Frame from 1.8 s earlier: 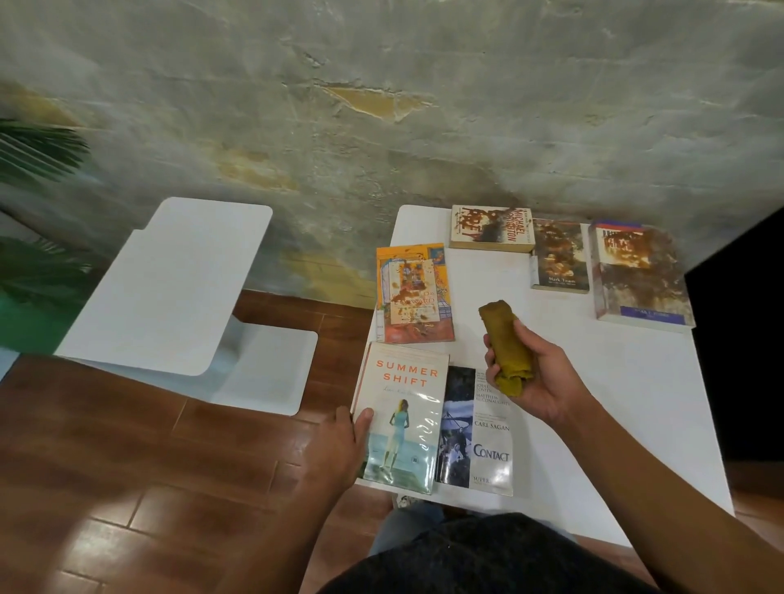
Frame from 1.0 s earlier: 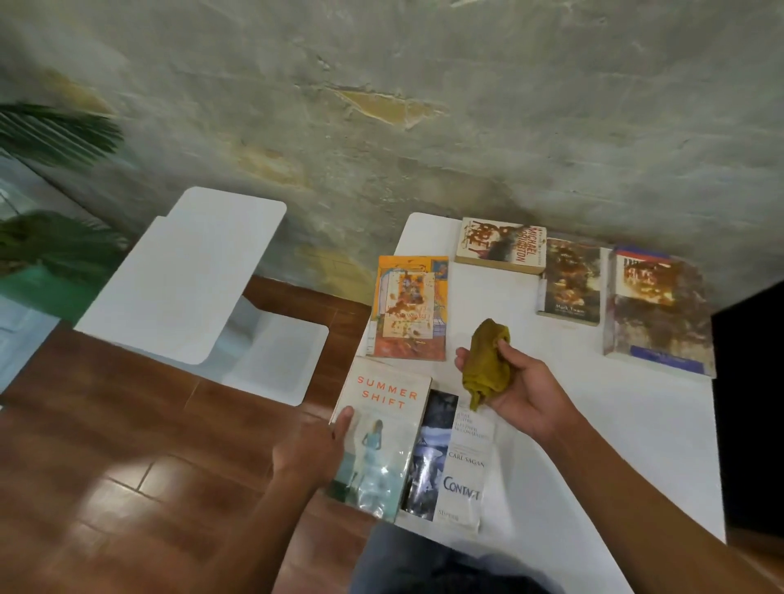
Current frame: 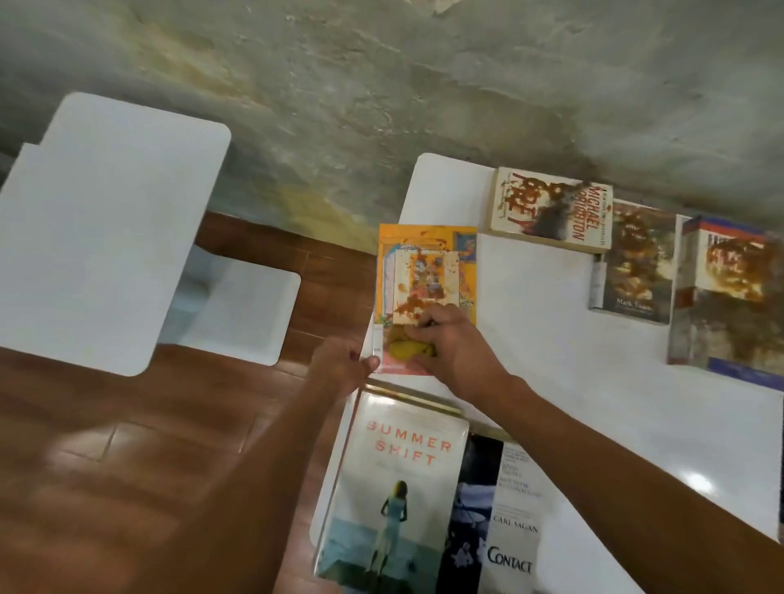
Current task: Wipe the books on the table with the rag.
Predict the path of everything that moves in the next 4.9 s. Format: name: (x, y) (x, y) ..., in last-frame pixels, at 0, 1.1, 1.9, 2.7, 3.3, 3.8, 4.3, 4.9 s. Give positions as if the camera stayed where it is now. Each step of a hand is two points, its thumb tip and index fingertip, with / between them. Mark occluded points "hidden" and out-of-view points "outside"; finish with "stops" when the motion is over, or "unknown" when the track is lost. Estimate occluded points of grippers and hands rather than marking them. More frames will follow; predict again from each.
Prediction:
olive-yellow rag: (410, 345) (383, 319) (440, 319) (450, 282) (446, 248) (440, 230) (434, 225) (436, 218)
left hand: (377, 358)/(372, 362) (379, 349)/(382, 356) (378, 342)/(376, 344) (383, 341)/(377, 339) stops
right hand: (412, 364)/(407, 334) (382, 334)/(386, 313) (443, 332)/(440, 310) (445, 293)/(447, 274) (445, 257)/(449, 245) (437, 241)/(444, 232) (429, 234)/(438, 228) (427, 219)/(443, 222)

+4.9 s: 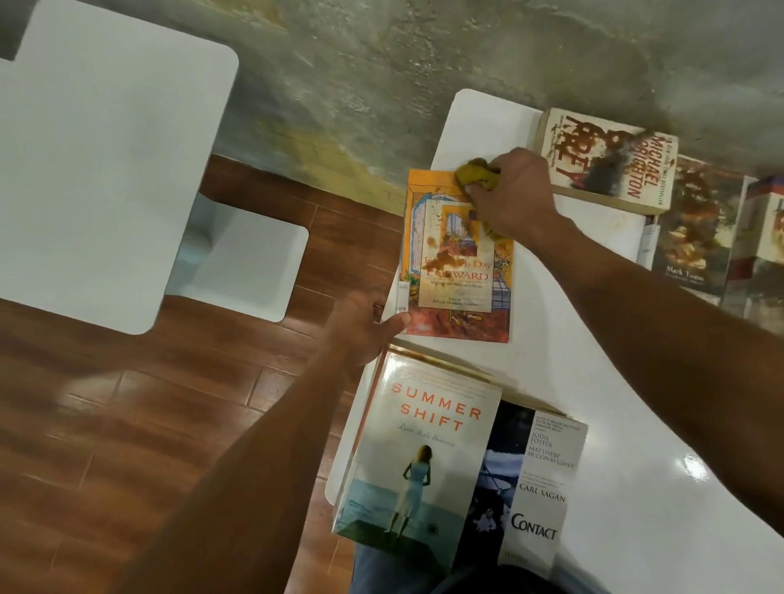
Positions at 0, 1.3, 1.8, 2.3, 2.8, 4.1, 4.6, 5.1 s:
olive-yellow rag: (478, 178) (425, 194) (418, 202) (430, 209) (453, 205) (438, 257) (422, 292) (448, 254)
right hand: (468, 178)/(485, 183) (427, 211)/(423, 180) (416, 219)/(411, 196) (430, 224)/(424, 204) (453, 224)/(449, 200) (434, 275)/(427, 256) (414, 311)/(408, 293) (443, 277)/(440, 250)

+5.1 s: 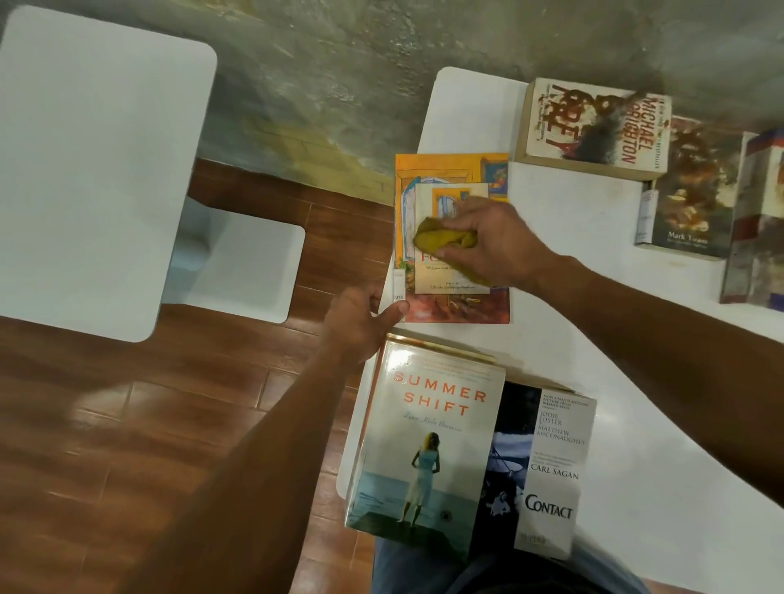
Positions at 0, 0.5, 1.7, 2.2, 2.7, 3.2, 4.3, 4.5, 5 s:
olive-yellow rag: (441, 236) (466, 252) (420, 282) (415, 290) (405, 163) (447, 154) (463, 223) (485, 145) (420, 169)
left hand: (409, 300)/(398, 299) (408, 299)/(398, 298) (405, 299)/(399, 307) (400, 302)/(400, 309) (404, 300)/(404, 306) (404, 301)/(403, 305) (377, 285)/(400, 312) (378, 287)/(398, 311) (386, 304)/(395, 323)
right hand: (438, 260)/(433, 233) (460, 267)/(449, 232) (431, 296)/(421, 262) (421, 293)/(412, 281) (413, 164)/(419, 161) (457, 165)/(450, 136) (466, 236)/(460, 201) (489, 155)/(495, 121) (425, 188)/(421, 156)

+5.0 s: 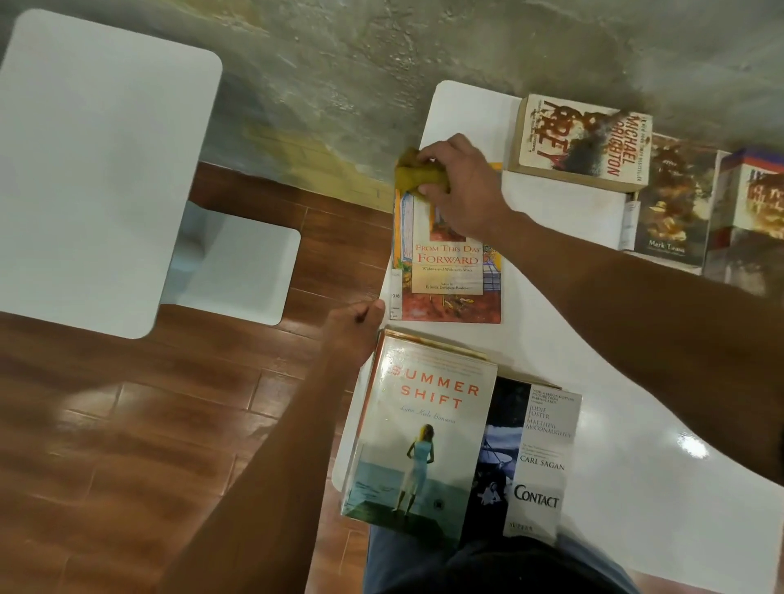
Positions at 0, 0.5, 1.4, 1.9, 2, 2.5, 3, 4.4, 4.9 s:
olive-yellow rag: (418, 175) (405, 277) (521, 285) (552, 304) (554, 305) (572, 307) (582, 315) (624, 393) (582, 444)
orange book From This Day Forward: (447, 240) (447, 240) (450, 242) (450, 246) (450, 245) (448, 244) (451, 244) (428, 397) (434, 480)
left hand: (384, 303)/(392, 322) (379, 303)/(392, 322) (404, 255)/(398, 274) (440, 272)/(400, 279) (440, 274)/(393, 278) (442, 235)/(394, 274) (478, 272)/(386, 281) (376, 413)/(393, 405) (388, 487)/(400, 477)
right hand: (423, 193)/(419, 163) (411, 289)/(397, 262) (531, 267)/(515, 263) (569, 287)/(545, 280) (572, 288)/(547, 281) (594, 290)/(564, 283) (602, 300)/(572, 292) (643, 379)/(603, 367) (600, 432)/(562, 415)

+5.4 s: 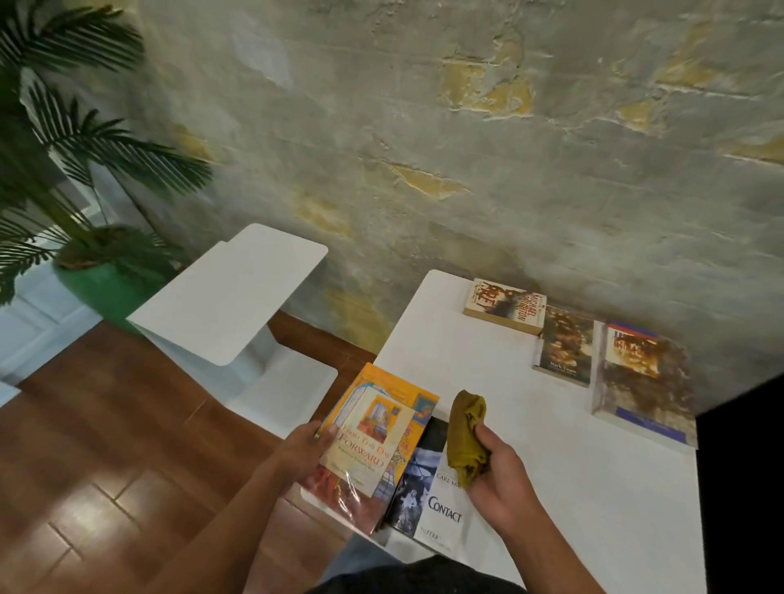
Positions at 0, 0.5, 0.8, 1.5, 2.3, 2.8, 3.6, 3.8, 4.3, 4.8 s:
olive-yellow rag: (466, 436) (469, 438) (471, 442) (473, 441) (480, 446) (498, 442) (616, 432) (665, 443) (660, 435) (614, 396)
orange book From This Day Forward: (369, 445) (370, 441) (370, 441) (369, 440) (367, 440) (372, 440) (352, 419) stops
left hand: (337, 423)/(337, 443) (337, 419)/(339, 439) (338, 417)/(337, 439) (333, 420)/(330, 435) (402, 444)/(369, 402) (410, 428)/(381, 380) (520, 345)/(517, 321) (553, 355)/(542, 330) (521, 366)/(500, 335) (540, 341)/(519, 332)
right hand: (471, 424)/(455, 421) (475, 425)/(456, 421) (476, 428)/(456, 424) (479, 430)/(460, 425) (487, 434)/(467, 430) (506, 429)/(486, 421) (631, 407)/(606, 402) (686, 418)/(658, 412) (671, 410)/(653, 409) (621, 372)/(604, 375)

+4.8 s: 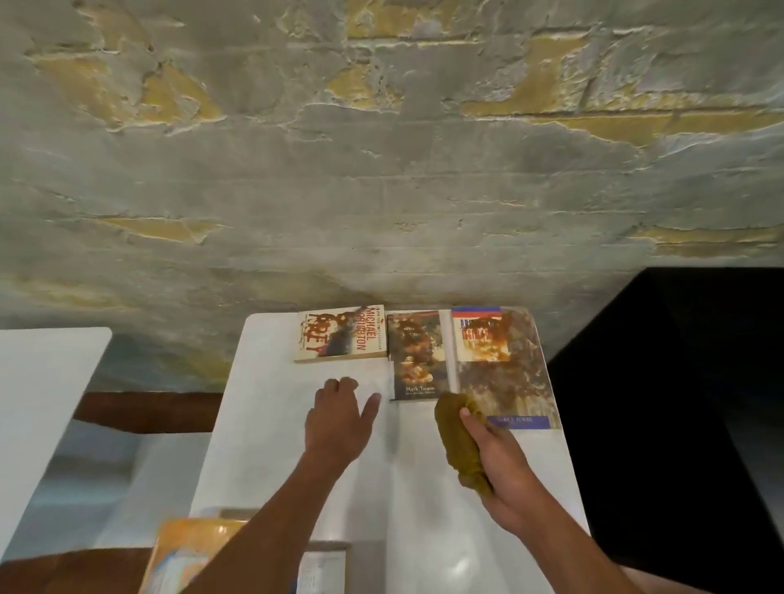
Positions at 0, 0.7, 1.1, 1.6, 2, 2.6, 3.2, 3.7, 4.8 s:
olive-yellow rag: (462, 441) (465, 460) (471, 468) (481, 481) (482, 499) (521, 577) outside outside outside
small dark Mark Twain paperback: (416, 354) (416, 354) (416, 354) (418, 351) (417, 399) (442, 508) (458, 538) stops
left hand: (376, 388)/(355, 378) (423, 377)/(383, 377) (431, 376)/(381, 380) (401, 375)/(389, 379) (396, 427)/(386, 432) (422, 551)/(416, 555) (443, 590)/outside (442, 588)/outside (428, 588)/outside
right hand: (460, 409)/(448, 412) (469, 431)/(452, 438) (475, 441)/(464, 446) (482, 455)/(470, 455) (477, 468)/(470, 468) (502, 552)/(500, 551) outside/(493, 587) outside/(480, 591) outside

